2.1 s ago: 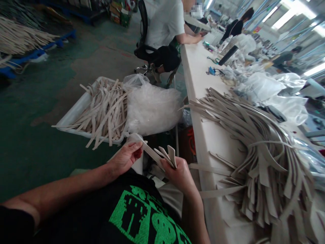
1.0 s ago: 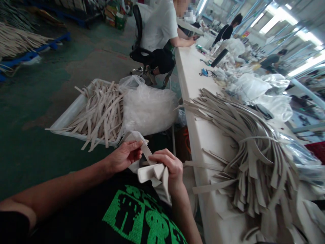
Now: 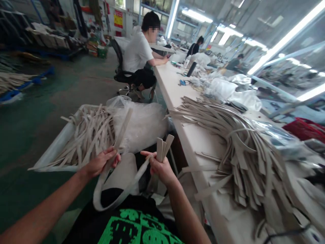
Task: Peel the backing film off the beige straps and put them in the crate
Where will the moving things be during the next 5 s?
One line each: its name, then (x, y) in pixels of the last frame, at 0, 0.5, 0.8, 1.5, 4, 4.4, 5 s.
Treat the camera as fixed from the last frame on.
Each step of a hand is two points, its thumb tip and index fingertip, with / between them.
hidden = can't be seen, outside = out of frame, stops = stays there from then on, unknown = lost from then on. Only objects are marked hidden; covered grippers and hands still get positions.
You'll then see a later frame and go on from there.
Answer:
bunch of beige straps: (162, 150) (176, 146) (162, 150) (168, 146) (172, 150) (171, 149) (138, 154)
beige strap: (102, 203) (122, 191) (120, 189) (122, 160) hidden hidden hidden
clear plastic film sleeve: hidden hidden hidden hidden hidden (123, 152) (123, 177)
left hand: (119, 152)/(117, 155) (130, 180)/(127, 184) (145, 167)/(145, 171) (82, 166)/(88, 167) (128, 152)/(125, 157) (125, 152)/(121, 157) (126, 177)/(125, 182)
right hand: (148, 158)/(145, 161) (160, 150)/(156, 153) (150, 154)/(146, 156) (157, 150)/(157, 151) (164, 148)/(162, 154) (162, 149)/(160, 155) (129, 162)/(126, 166)

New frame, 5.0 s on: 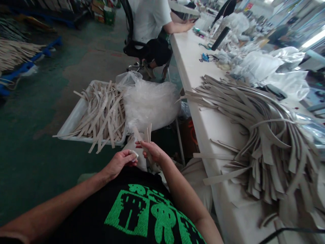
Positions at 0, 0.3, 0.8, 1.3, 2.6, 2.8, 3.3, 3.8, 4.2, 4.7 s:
bunch of beige straps: (149, 136) (150, 136) (148, 131) (160, 154) (155, 154) (155, 153) (150, 155) (154, 149) (148, 150) (142, 144)
beige strap: hidden hidden hidden (147, 152) (146, 152) (145, 152) (142, 152) (138, 148) (115, 136) (123, 133)
clear plastic film sleeve: (134, 155) (135, 154) (140, 156) (134, 141) (131, 139) (131, 139) (131, 141) (125, 137) (87, 136) (117, 127)
left hand: (137, 156)/(135, 159) (138, 160)/(136, 159) (143, 159)/(137, 162) (137, 142)/(134, 145) (138, 144)/(135, 144) (138, 144)/(135, 144) (139, 147)/(135, 147) (136, 146)/(134, 147) (128, 145)/(128, 145) (131, 146)/(133, 148)
right hand: (139, 142)/(136, 145) (140, 144)/(137, 148) (139, 138)/(138, 146) (150, 160)/(149, 174) (150, 162)/(149, 173) (150, 162)/(149, 173) (148, 164)/(147, 174) (143, 153)/(146, 164) (137, 152)/(140, 163) (136, 150)/(139, 160)

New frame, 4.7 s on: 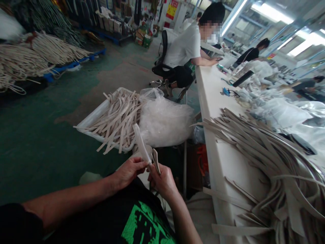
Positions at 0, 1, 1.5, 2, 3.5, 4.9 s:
bunch of beige straps: (156, 161) (166, 166) (168, 172) (164, 189) (180, 160) (193, 160)
beige strap: (142, 145) (148, 157) (151, 164) (152, 165) (142, 185) (112, 111)
clear plastic film sleeve: (139, 138) (141, 153) (144, 150) (146, 159) hidden hidden
left hand: (148, 161)/(146, 162) (152, 164)/(151, 166) (152, 163)/(150, 162) (154, 173)/(154, 173) (170, 167)/(167, 168) (122, 99)/(123, 94)
right hand: (150, 166)/(148, 177) (156, 170)/(152, 182) (156, 173)/(153, 186) (158, 178)/(153, 173) (175, 159)/(164, 158) (178, 159)/(171, 160)

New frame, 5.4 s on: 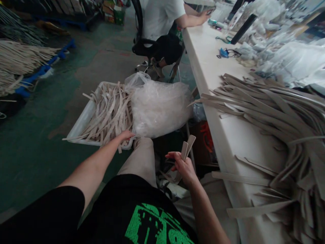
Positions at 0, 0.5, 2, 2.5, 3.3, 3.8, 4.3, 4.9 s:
bunch of beige straps: (187, 148) (182, 149) (182, 149) (184, 146) (174, 150) (149, 167) (149, 168) (162, 166)
clear plastic film sleeve: hidden hidden (159, 166) (159, 160) (143, 154) (142, 145) (142, 148) (123, 144)
right hand: (174, 152)/(168, 155) (169, 152)/(164, 156) (165, 154)/(157, 157) (166, 152)/(158, 153) (159, 157)/(152, 166) (137, 181)/(138, 192) (138, 180)/(136, 189) (152, 168)/(151, 176)

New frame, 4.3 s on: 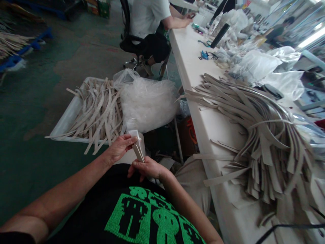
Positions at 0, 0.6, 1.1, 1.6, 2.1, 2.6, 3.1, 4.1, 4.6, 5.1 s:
bunch of beige straps: (140, 153) (152, 152) (144, 144) (154, 148) (152, 146) (159, 150) (158, 147) (189, 160) (182, 158) (157, 154)
beige strap: hidden (136, 146) (123, 134) (134, 145) (133, 140) (139, 147) (144, 147) (165, 157) (155, 151) (139, 150)
clear plastic film sleeve: (133, 136) (114, 134) (92, 130) (118, 131) (122, 134) (124, 133) (129, 136) (145, 141) (134, 136) (127, 147)
left hand: (138, 139)/(136, 140) (126, 135)/(124, 139) (129, 143)/(130, 145) (130, 141)/(130, 142) (136, 144)/(137, 144) (132, 140)/(132, 139) (136, 140)/(134, 139) (156, 151)/(157, 149) (156, 153)/(157, 146) (143, 153)/(146, 145)
right hand: (131, 163)/(129, 173) (143, 154)/(142, 161) (138, 150)/(140, 159) (141, 150)/(144, 161) (144, 150)/(147, 161) (147, 152)/(148, 163) (150, 152)/(151, 162) (175, 166)/(183, 183) (166, 159)/(167, 173) (150, 156)/(154, 164)

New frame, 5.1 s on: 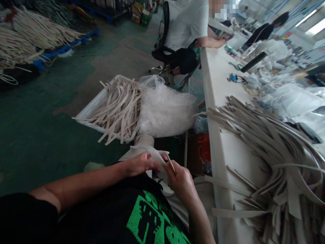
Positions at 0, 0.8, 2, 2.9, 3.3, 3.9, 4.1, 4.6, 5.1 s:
bunch of beige straps: (171, 163) (173, 161) (170, 160) (179, 173) (190, 174) (189, 187) (189, 174) (209, 145) (202, 148)
beige strap: (155, 155) (155, 157) (160, 153) (165, 166) (166, 171) (142, 161) (135, 164) (157, 168) (161, 170)
clear plastic film sleeve: (145, 148) (142, 149) (152, 142) (147, 149) (150, 150) hidden hidden hidden hidden
left hand: (160, 159)/(163, 152) (117, 126)/(117, 131) (153, 145)/(149, 142) (159, 161)/(156, 157) (156, 157)/(151, 156) (123, 123)/(131, 120) (133, 117)/(137, 118) (157, 157)/(151, 168) (171, 160)/(165, 163)
right hand: (164, 164)/(165, 173) (168, 165)/(169, 174) (168, 163)/(170, 176) (171, 173)/(174, 188) (175, 169)/(171, 162) (166, 189)/(163, 190) (174, 173)/(163, 176) (200, 141)/(184, 138) (191, 142)/(179, 142)

